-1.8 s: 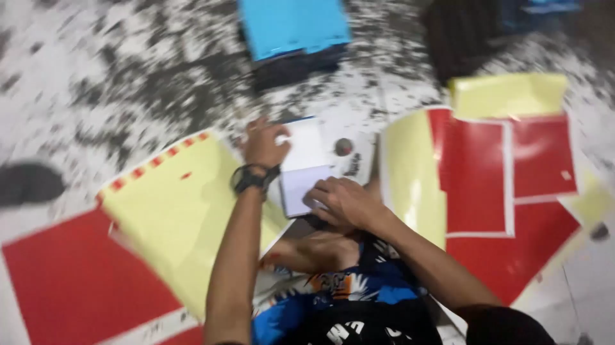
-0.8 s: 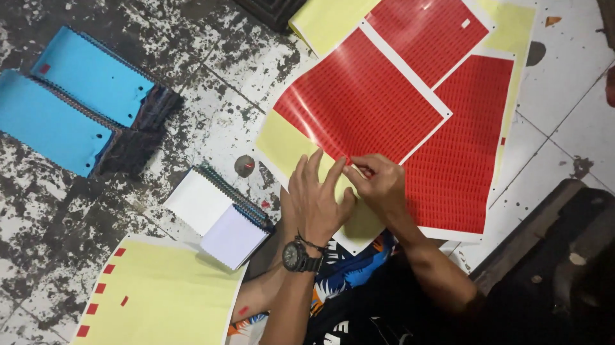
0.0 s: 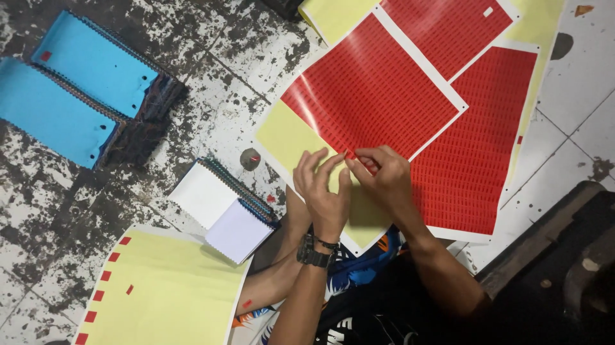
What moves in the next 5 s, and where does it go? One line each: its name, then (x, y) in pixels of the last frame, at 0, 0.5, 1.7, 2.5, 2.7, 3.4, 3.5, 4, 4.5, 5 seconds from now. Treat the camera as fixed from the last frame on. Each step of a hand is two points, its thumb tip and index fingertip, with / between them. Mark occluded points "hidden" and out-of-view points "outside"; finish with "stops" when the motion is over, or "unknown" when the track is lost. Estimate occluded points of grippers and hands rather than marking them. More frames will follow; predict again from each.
small red sticker: (350, 153) (335, 141) (322, 145) (319, 120) (323, 124) (333, 140) (334, 145) (325, 143) (289, 149) (253, 155)
small red sticker: hidden hidden hidden hidden hidden (341, 150) (342, 156) (310, 133) (273, 141) (237, 150)
small red sticker: hidden hidden hidden hidden hidden (301, 119) (302, 118) (281, 129) (248, 141) (215, 154)
left hand: (350, 168)/(344, 156) (350, 174)/(334, 145) (347, 169)/(305, 140) (348, 162)/(322, 125) (348, 164)/(318, 125) (347, 156)/(304, 125) (347, 161)/(307, 123) (294, 152)/(275, 131) (330, 159)/(302, 124) (311, 144)/(275, 128)
right hand: (351, 166)/(358, 154) (350, 168)/(356, 158) (345, 169)/(349, 156) (349, 148)/(352, 143) (351, 150)/(355, 145) (346, 152)/(345, 139) (343, 154)/(344, 149) (320, 193)/(324, 182) (342, 140)/(349, 133) (333, 157)/(337, 153)

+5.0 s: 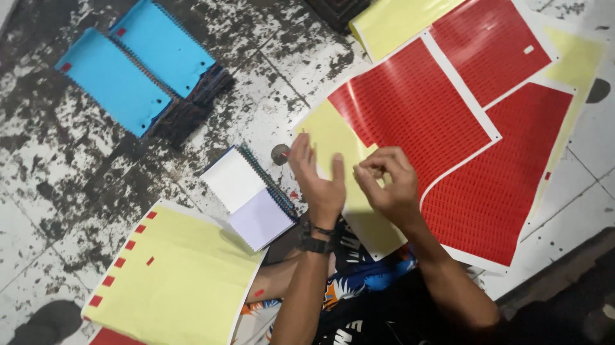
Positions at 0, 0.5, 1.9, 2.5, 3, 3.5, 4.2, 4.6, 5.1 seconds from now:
fabric swatch book: (248, 198) (248, 198) (248, 198) (248, 198) (250, 192) (253, 191) (258, 187) stops
small red sticker: (283, 155) (248, 156) (216, 171) (216, 168) hidden hidden hidden hidden hidden
small red sticker: (270, 148) (235, 150) hidden hidden hidden (197, 184) (219, 169) (219, 167) hidden
small red sticker: (248, 148) (217, 155) hidden hidden hidden hidden hidden hidden hidden
left hand: (340, 153)/(308, 133) (223, 175)/(213, 162) (218, 186)/(216, 179) (219, 184)/(212, 171) (220, 186)/(212, 172) (191, 189)/(181, 176) (200, 180)/(186, 168) (220, 179)/(213, 177) (220, 181)/(214, 171)
right hand: (358, 169)/(363, 165) (266, 206)/(271, 204) (223, 167)/(221, 168) (225, 164)/(230, 164) (223, 158)/(223, 161) (239, 176)/(236, 175) (226, 168)/(229, 167) (230, 162)/(237, 162) (236, 158)/(230, 144)

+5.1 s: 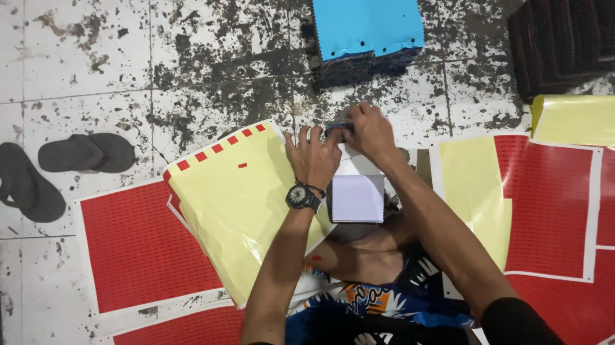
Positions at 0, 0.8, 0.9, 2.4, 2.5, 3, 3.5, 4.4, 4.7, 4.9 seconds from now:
left hand: (334, 145)/(336, 133) (320, 139)/(321, 113) (319, 140)/(320, 113) (330, 137)/(334, 135) (329, 135)/(334, 136) (330, 133)/(335, 136) (329, 136)/(334, 136) (328, 142)/(323, 142) (329, 142)/(328, 140) (329, 143)/(329, 139)
right hand: (348, 133)/(351, 118) (346, 144)/(343, 138) (346, 137)/(342, 127) (338, 141)/(339, 136) (337, 141)/(340, 139) (341, 123)/(343, 108) (343, 124)/(345, 107) (339, 137)/(341, 116) (343, 127)/(349, 111) (344, 130)/(347, 115)

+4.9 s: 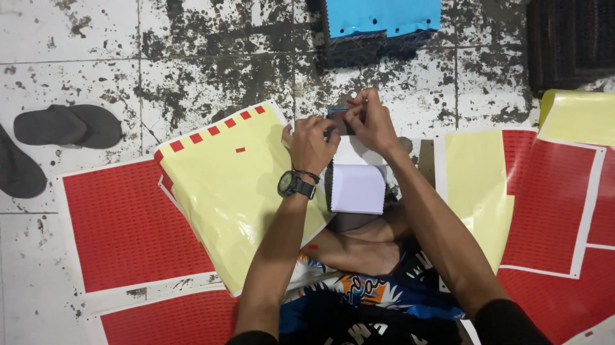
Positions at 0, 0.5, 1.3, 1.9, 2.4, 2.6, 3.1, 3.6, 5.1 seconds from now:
left hand: (334, 130)/(334, 126) (335, 131)/(334, 122) (326, 128)/(329, 115) (324, 131)/(329, 124) (329, 129)/(333, 125) (329, 128)/(334, 122) (332, 131)/(338, 120) (319, 120)/(328, 109) (333, 129)/(330, 125)
right hand: (350, 118)/(356, 102) (347, 117)/(351, 102) (357, 112)/(350, 108) (350, 120)/(350, 123) (348, 113)/(352, 119) (349, 115)/(352, 117) (353, 114)/(360, 96) (359, 116)/(363, 120) (348, 122)/(347, 123)

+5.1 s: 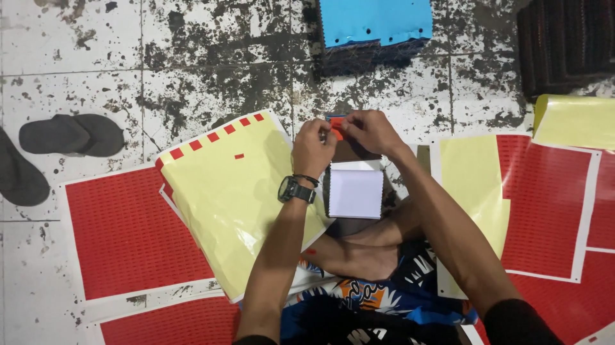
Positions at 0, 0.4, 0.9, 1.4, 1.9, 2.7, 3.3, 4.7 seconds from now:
left hand: (330, 135)/(328, 131) (332, 135)/(335, 125) (335, 139)/(335, 127) (317, 122)/(317, 117) (328, 109)/(335, 107) (323, 129)/(320, 125) (331, 131)/(335, 122) (322, 107)/(329, 105)
right hand: (345, 128)/(344, 129) (344, 122)/(346, 126) (351, 123)/(349, 122) (350, 123)/(352, 124) (343, 151)/(338, 149) (346, 127)/(346, 131) (340, 123)/(344, 128) (340, 161)/(341, 148)

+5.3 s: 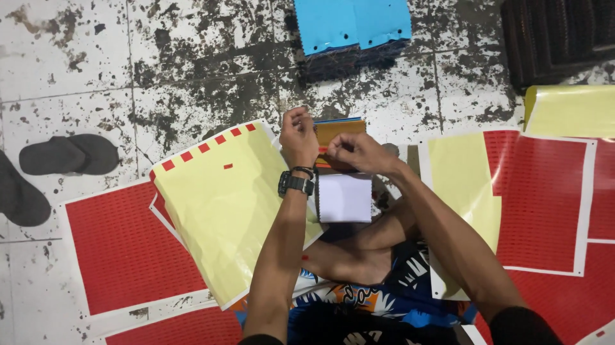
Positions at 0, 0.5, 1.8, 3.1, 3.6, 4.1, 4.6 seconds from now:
fabric swatch book: (343, 171) (343, 171) (342, 168) (341, 170) (338, 168) (350, 166) (365, 180)
left hand: (307, 119)/(306, 112) (322, 146)/(315, 133) (318, 129)/(328, 133) (324, 149)/(327, 136) (321, 159)/(298, 141) (354, 166)/(351, 146) (480, 224)/(500, 196)
right hand: (331, 157)/(329, 158) (330, 133)/(333, 139) (344, 158)/(345, 152) (343, 211)/(347, 210) (351, 165)/(369, 151) (403, 195)/(412, 169) (482, 211)/(494, 203)

